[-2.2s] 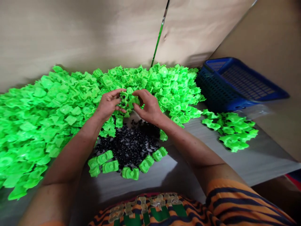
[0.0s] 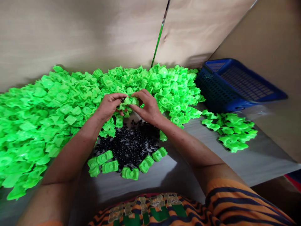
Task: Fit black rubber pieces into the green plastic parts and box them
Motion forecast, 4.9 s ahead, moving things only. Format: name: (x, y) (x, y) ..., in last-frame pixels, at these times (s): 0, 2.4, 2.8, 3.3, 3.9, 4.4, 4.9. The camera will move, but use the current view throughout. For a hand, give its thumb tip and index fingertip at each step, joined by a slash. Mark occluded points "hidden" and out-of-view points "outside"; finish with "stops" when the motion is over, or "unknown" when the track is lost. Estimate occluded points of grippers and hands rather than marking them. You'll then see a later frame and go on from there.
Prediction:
green plastic base plate: (124, 106) (128, 100) stops
green plastic shell: (129, 100) (131, 96) (130, 94) stops
left hand: (124, 102)/(128, 98) (130, 103)/(133, 90) (129, 98)/(127, 90) (130, 99)/(127, 94) (133, 100)/(129, 94) (133, 99)/(129, 94) (129, 99)/(130, 94)

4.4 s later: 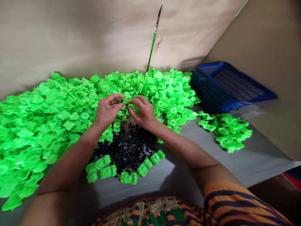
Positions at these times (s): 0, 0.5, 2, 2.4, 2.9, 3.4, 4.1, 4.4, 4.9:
green plastic base plate: (125, 102) (125, 103) (125, 103) (125, 101) (123, 102) (123, 105) (123, 107) (124, 108) (119, 100)
green plastic shell: (127, 99) (128, 98) (127, 98) (127, 98) (125, 98) (124, 103) (124, 105) (125, 106) (115, 102)
left hand: (128, 103)/(125, 99) (125, 103)/(126, 98) (125, 103)/(127, 98) (125, 101)/(125, 96) (124, 106)/(124, 94) (123, 108)/(128, 99) (123, 110)/(129, 103) (125, 110)/(130, 104) (120, 102)/(119, 91)
right hand: (127, 106)/(126, 105) (122, 103)/(129, 107) (124, 102)/(130, 108) (124, 101)/(130, 107) (131, 100)/(134, 101) (123, 107)/(125, 101) (124, 109)/(125, 103) (124, 109)/(127, 106) (125, 107)/(128, 104)

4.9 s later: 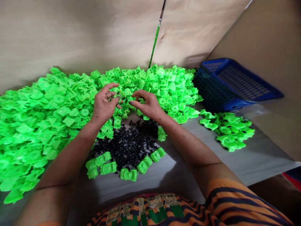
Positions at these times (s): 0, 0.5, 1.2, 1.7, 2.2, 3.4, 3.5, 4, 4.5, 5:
green plastic base plate: (119, 96) (114, 95) (113, 98) (115, 102) hidden (136, 106) (134, 107) (128, 100) stops
green plastic shell: (116, 99) (112, 100) (112, 103) (114, 106) (114, 108) hidden hidden hidden hidden hidden
small black rubber axle piece: hidden hidden hidden hidden hidden (137, 96) (134, 99) (138, 92) (132, 97) (131, 97)
left hand: (121, 98)/(120, 87) (117, 91)/(115, 86) (115, 89)/(116, 91) (122, 95)/(117, 94) (124, 97)/(119, 99) (145, 111)/(137, 112) (143, 112)/(136, 111) (132, 105)/(129, 93) (131, 105)/(127, 95) (131, 105)/(130, 94)
right hand: (126, 103)/(129, 100) (126, 122)/(122, 122) (133, 122)/(130, 123) (136, 117)/(132, 116) (131, 123)/(128, 124) (136, 92)/(137, 97) (133, 95)/(134, 100) (135, 85)/(142, 93) (129, 94)/(135, 98) (131, 98)/(135, 101)

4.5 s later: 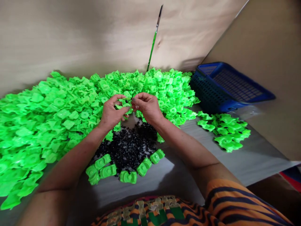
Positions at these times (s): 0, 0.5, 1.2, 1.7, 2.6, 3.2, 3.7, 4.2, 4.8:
left hand: (130, 107)/(126, 98) (130, 107)/(129, 97) (129, 107)/(131, 99) (127, 102)/(130, 97) stops
right hand: (128, 97)/(134, 101) (130, 101)/(134, 104) (131, 104)/(133, 108) (129, 103)/(133, 105) (125, 102)/(130, 101) (126, 101)/(130, 101) (126, 100)/(132, 100) (128, 102)/(131, 100) (126, 102)/(130, 103)

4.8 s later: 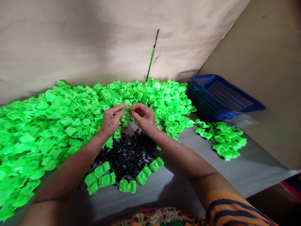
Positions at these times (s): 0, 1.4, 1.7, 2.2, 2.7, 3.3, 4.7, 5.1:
green plastic base plate: (127, 109) (120, 103) (121, 104) (122, 105) (127, 110) (127, 109) (125, 105) (125, 105)
small black rubber axle piece: hidden (120, 101) hidden hidden hidden (127, 107) (124, 101) (125, 102)
small black rubber axle piece: hidden hidden hidden (130, 117) (129, 119) (131, 116) (129, 111) (129, 111)
left hand: (125, 110)/(130, 106) (122, 107)/(123, 95) (122, 108)/(122, 95) (123, 109)/(124, 99) (127, 113)/(129, 102) (128, 114)/(129, 101) (127, 111)/(126, 98) (127, 110)/(126, 100)
right hand: (127, 110)/(130, 111) (125, 134)/(123, 135) (126, 132)/(124, 137) (133, 119)/(130, 120) (133, 115)/(133, 117) (134, 113)/(134, 116) (128, 111)/(131, 111) (129, 111)/(131, 113)

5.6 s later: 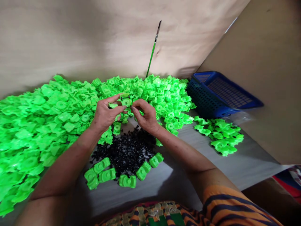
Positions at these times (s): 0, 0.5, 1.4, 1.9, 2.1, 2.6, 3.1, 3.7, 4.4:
green plastic base plate: (126, 102) (126, 102) (127, 102) (130, 103) (130, 106) (132, 105) (132, 104) (130, 107) (127, 105)
green plastic shell: (113, 105) (113, 106) (115, 106) (114, 106) (116, 110) (123, 106) (126, 105) (127, 105) (127, 102)
left hand: (128, 106)/(127, 97) (127, 107)/(125, 91) (129, 108)/(127, 97) (128, 104)/(126, 98) (120, 100)/(121, 95) (130, 112)/(128, 101) (128, 115)/(131, 99) (131, 111)/(130, 103) (129, 109)/(127, 100)
right hand: (130, 107)/(132, 111) (128, 107)/(131, 109) (128, 103)/(133, 100) (130, 107)/(132, 102) (132, 108)/(131, 104) (129, 108)/(131, 105) (130, 107)/(133, 103) (128, 114)/(124, 100) (126, 110)/(125, 99)

